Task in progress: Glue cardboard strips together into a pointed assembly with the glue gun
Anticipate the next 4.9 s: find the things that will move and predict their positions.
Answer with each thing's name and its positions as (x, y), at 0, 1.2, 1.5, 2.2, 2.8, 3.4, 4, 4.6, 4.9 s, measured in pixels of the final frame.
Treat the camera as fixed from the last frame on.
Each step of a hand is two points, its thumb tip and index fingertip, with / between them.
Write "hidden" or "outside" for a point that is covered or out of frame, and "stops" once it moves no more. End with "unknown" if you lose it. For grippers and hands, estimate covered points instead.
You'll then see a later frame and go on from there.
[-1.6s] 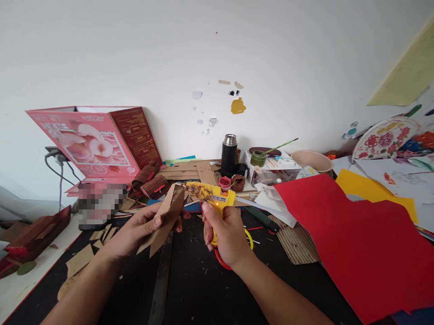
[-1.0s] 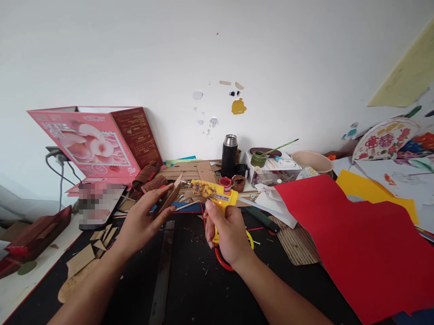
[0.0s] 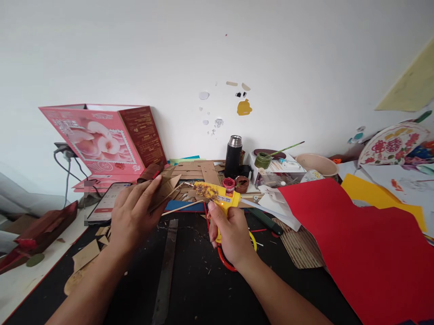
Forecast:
right hand: (207, 198)/(211, 228) (204, 201)/(208, 228) (206, 199)/(208, 225) (208, 198)/(208, 222) (206, 199)/(206, 224) (207, 198)/(208, 226) (203, 203)/(202, 221) stops

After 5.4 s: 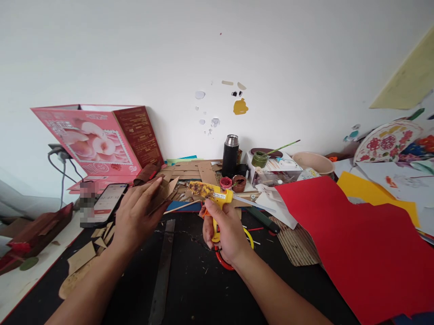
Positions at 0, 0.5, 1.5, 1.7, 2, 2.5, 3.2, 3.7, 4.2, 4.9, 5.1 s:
yellow hot glue gun: (214, 194) (214, 194) (214, 194) (214, 194) (215, 194) (213, 196) (217, 194) (200, 204) (170, 239) (167, 247) (166, 249)
pointed cardboard strip assembly: (163, 194) (161, 193) (163, 193) (163, 193) (163, 193) (163, 193) (163, 193) (149, 183) (134, 184) (156, 191) (158, 191)
left hand: (167, 198)/(164, 176) (165, 197)/(162, 176) (166, 197)/(163, 176) (167, 197)/(164, 176) (167, 197)/(165, 175) (167, 197)/(164, 175) (166, 197)/(165, 176) (155, 190)/(148, 169) (146, 188)/(132, 163) (161, 195)/(157, 174) (164, 196)/(160, 176)
right hand: (208, 197)/(202, 216) (206, 196)/(201, 214) (206, 196)/(199, 214) (207, 196)/(198, 214) (207, 197)/(198, 213) (204, 198)/(199, 219) (206, 196)/(200, 216) (191, 206)/(188, 226) (159, 243)/(169, 261) (158, 264)/(177, 266) (159, 265)/(180, 263)

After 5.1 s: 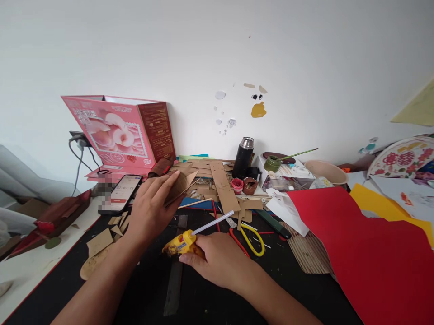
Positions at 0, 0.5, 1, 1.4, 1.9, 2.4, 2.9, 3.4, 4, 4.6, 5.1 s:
yellow hot glue gun: (183, 243) (189, 243) (196, 241) stops
pointed cardboard strip assembly: (178, 186) (181, 189) (192, 197) (196, 202) (199, 202) (193, 196) (192, 196) (194, 197) (209, 207) (201, 246) (205, 262)
left hand: (182, 191)/(182, 172) (185, 193)/(186, 173) (197, 209)/(198, 186) (199, 216)/(202, 192) (200, 218)/(202, 193) (193, 206)/(196, 185) (193, 204)/(199, 183) (190, 203)/(198, 181) (206, 217)/(213, 189) (206, 222)/(210, 214) (195, 205)/(199, 204)
right hand: (176, 257)/(193, 258) (194, 230)/(198, 241) (224, 198)/(222, 201) (220, 200)/(219, 200) (220, 199)/(219, 203) (225, 197)/(224, 203) (218, 202)/(219, 210) (215, 204)/(216, 214) (217, 201)/(215, 208) (207, 210)/(209, 218) (201, 220)/(208, 232)

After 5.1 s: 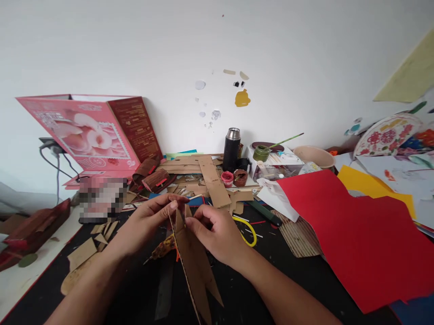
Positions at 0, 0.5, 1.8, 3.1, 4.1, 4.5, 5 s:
left hand: (179, 204)/(185, 202) (182, 210)/(181, 218) (177, 204)/(183, 201) (176, 201)/(175, 210) (173, 207)/(177, 201) (181, 210)/(183, 212) (157, 186)/(151, 201)
right hand: (185, 219)/(195, 230) (180, 232)/(190, 240) (175, 225)/(191, 236) (177, 226)/(189, 237) (178, 221)/(189, 233) stops

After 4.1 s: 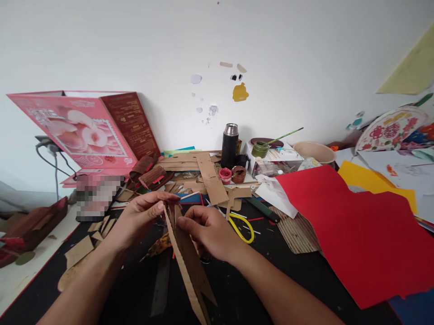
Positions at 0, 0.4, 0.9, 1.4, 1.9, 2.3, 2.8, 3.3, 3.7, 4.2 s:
left hand: (166, 206)/(172, 199) (175, 209)/(178, 211) (150, 185)/(145, 200) (168, 196)/(169, 191) (172, 200)/(177, 202) (173, 200)/(177, 205) (175, 199)/(177, 213) (171, 195)/(164, 203) (171, 193)/(166, 212) (140, 178)/(138, 191)

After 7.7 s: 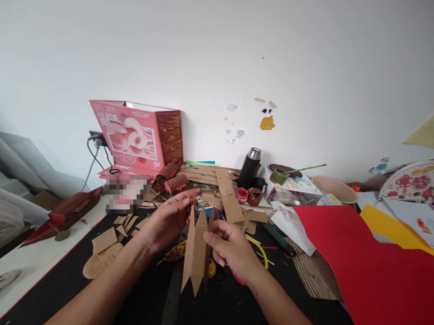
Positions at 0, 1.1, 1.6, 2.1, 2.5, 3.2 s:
left hand: (193, 200)/(199, 191) (193, 206)/(199, 193) (195, 204)/(201, 194) (195, 210)/(200, 195) (192, 194)/(196, 193) (198, 204)/(200, 199)
right hand: (203, 233)/(206, 239) (203, 231)/(207, 240) (205, 228)/(206, 237) (205, 229)/(207, 237) (205, 226)/(206, 234) (207, 225)/(208, 233)

